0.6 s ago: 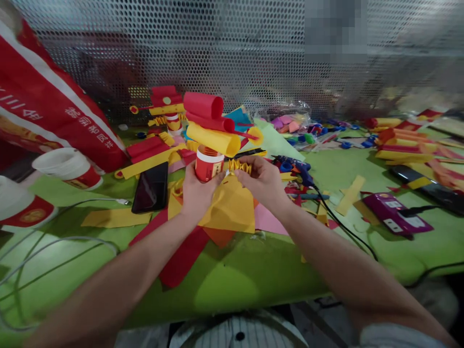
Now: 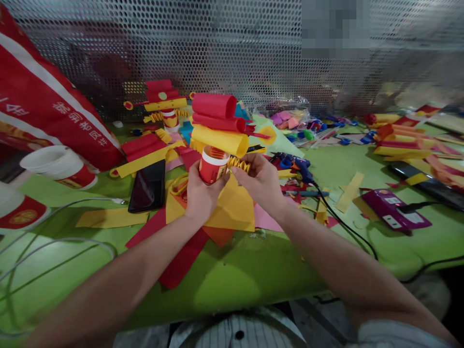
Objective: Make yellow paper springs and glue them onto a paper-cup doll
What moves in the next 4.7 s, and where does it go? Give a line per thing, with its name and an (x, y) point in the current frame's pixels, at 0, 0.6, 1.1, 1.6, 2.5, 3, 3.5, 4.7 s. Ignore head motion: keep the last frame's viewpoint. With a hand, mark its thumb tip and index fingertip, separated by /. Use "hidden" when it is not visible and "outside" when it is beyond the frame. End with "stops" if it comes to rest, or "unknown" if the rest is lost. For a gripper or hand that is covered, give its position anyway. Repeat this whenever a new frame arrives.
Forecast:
paper-cup doll with red hat: (217, 144) (220, 147) (220, 150) (221, 151) (220, 149) (214, 145) (216, 145) (228, 150)
yellow folded paper spring: (239, 164) (240, 165) (241, 168) (242, 170) (241, 168) (236, 167) (214, 163) (200, 165)
left hand: (229, 175)/(208, 166) (230, 178)/(212, 166) (230, 180)/(213, 164) (228, 181)/(214, 164) (230, 180)/(213, 165) (227, 175)/(207, 164) (220, 173)/(216, 166) (219, 166)/(219, 162)
right hand: (232, 169)/(238, 164) (231, 168)/(236, 167) (227, 169)/(234, 168) (226, 170)/(235, 168) (227, 169)/(236, 167) (244, 162)/(238, 163) (243, 161)/(238, 160) (222, 186)/(227, 170)

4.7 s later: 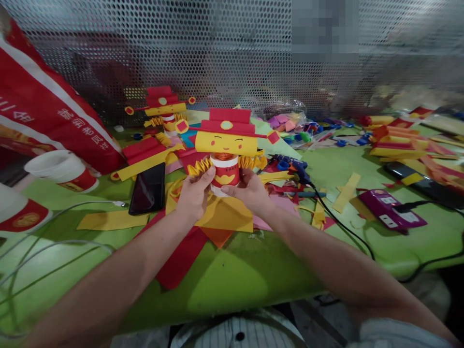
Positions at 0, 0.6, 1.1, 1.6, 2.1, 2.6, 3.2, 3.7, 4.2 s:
paper-cup doll with red hat: (226, 153) (227, 155) (230, 153) (228, 156) (232, 151) (235, 148) (221, 111) (209, 120) (211, 120)
yellow folded paper spring: (199, 167) (201, 168) (203, 165) (202, 166) (206, 163) (210, 161) (202, 122) (195, 130) (197, 130)
left hand: (218, 168)/(218, 164) (216, 167)/(218, 168) (218, 171)/(208, 164) (217, 169)/(214, 160) (217, 167)/(210, 167) (199, 156)/(196, 164) (210, 180)/(213, 176) (215, 187)/(218, 184) (216, 189)/(220, 185)
right hand: (220, 187)/(226, 172) (218, 195)/(221, 175) (222, 186)/(227, 171) (220, 189)/(223, 173) (225, 183)/(231, 170) (228, 179)/(232, 166) (211, 137)/(217, 129) (206, 141)/(210, 133) (211, 145)/(217, 144)

